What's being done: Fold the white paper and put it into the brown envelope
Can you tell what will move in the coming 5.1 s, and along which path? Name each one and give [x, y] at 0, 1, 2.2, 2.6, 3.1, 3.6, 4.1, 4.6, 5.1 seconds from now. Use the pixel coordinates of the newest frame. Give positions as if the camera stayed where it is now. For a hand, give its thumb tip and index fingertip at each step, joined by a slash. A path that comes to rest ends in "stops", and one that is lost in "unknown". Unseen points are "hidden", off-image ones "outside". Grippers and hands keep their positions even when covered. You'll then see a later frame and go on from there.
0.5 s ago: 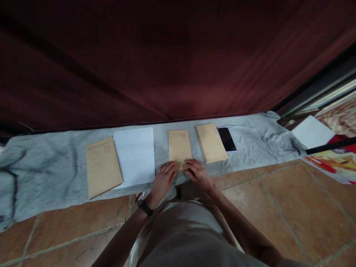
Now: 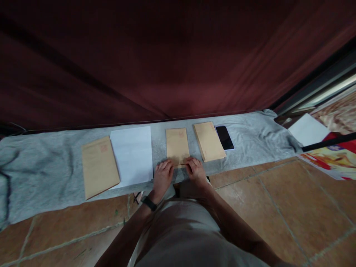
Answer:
brown paper envelope: [177, 147] [178, 147] [178, 147] [178, 147] [180, 136] [178, 146] stops
left hand: [173, 168]/[175, 166] [178, 180]/[178, 167] [175, 177]/[176, 168] [171, 165]/[167, 156] [179, 158]/[176, 153] [178, 164]/[175, 166] [172, 167]/[168, 164] [180, 180]/[183, 169] [184, 180]/[183, 168]
right hand: [186, 166]/[184, 165] [187, 177]/[185, 166] [184, 177]/[184, 165] [182, 173]/[182, 163] [188, 159]/[184, 161] [184, 166]/[180, 170] [183, 177]/[181, 165] [188, 175]/[184, 165] [170, 146]/[167, 141]

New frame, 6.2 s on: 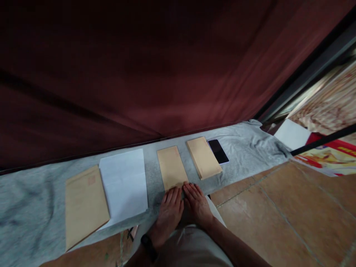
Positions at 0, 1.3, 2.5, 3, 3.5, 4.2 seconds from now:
left hand: [180, 201]/[182, 189] [175, 211]/[178, 196] [172, 199]/[173, 194] [172, 193]/[174, 189] [173, 188]/[176, 183] [172, 188]/[169, 187]
right hand: [188, 200]/[182, 188] [187, 201]/[184, 187] [188, 190]/[185, 182] [189, 180]/[186, 179] [186, 177]/[184, 173] [177, 191]/[177, 188]

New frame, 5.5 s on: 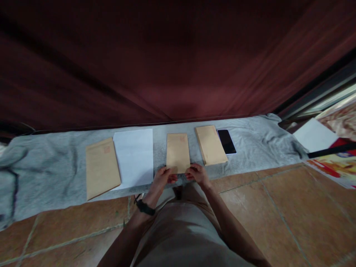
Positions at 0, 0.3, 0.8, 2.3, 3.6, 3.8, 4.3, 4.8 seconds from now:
right hand: [187, 167]/[187, 168] [185, 176]/[181, 168] [182, 183]/[179, 172] [182, 182]/[181, 169] [186, 181]/[185, 169] [186, 181]/[185, 170] [189, 181]/[188, 169] [182, 185]/[178, 173]

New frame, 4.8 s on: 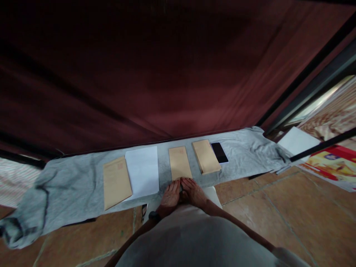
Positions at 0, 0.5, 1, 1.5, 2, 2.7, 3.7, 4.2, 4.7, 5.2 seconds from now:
right hand: [184, 193]/[180, 183] [189, 191]/[185, 181] [186, 192]/[184, 180] [188, 191]/[186, 180] [189, 189]/[188, 178] [185, 189]/[182, 179] [188, 190]/[188, 178] [186, 189]/[184, 179] [189, 189]/[188, 178] [186, 189]/[184, 179]

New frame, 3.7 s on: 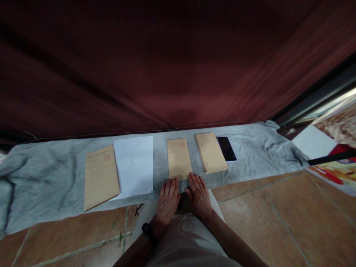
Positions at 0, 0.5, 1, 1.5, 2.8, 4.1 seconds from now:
left hand: [177, 193]/[178, 180] [176, 193]/[181, 180] [177, 192]/[180, 179] [175, 193]/[181, 180] [174, 194]/[175, 180] [183, 179]/[180, 183]
right hand: [188, 190]/[188, 177] [185, 190]/[184, 177] [189, 190]/[189, 177] [186, 190]/[184, 177] [187, 190]/[186, 177] [187, 183]/[184, 175]

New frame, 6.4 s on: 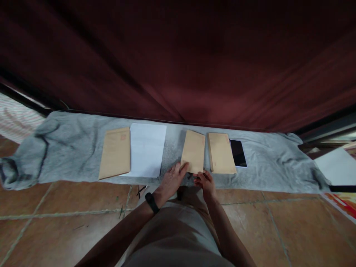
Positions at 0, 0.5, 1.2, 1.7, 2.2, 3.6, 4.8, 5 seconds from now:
brown paper envelope: [194, 151] [194, 152] [196, 150] [219, 147] [223, 151] [222, 151] [220, 152] [218, 152]
left hand: [181, 174]/[189, 164] [178, 174]/[188, 164] [190, 171]/[188, 167] [216, 167]/[212, 162] [219, 170]/[218, 163] [217, 169]/[215, 157] unknown
right hand: [199, 171]/[200, 173] [198, 173]/[199, 174] [206, 171]/[204, 172] [234, 167]/[232, 166] [238, 169]/[237, 168] [235, 169]/[233, 166] [229, 136]/[227, 137] [227, 137]/[226, 139]

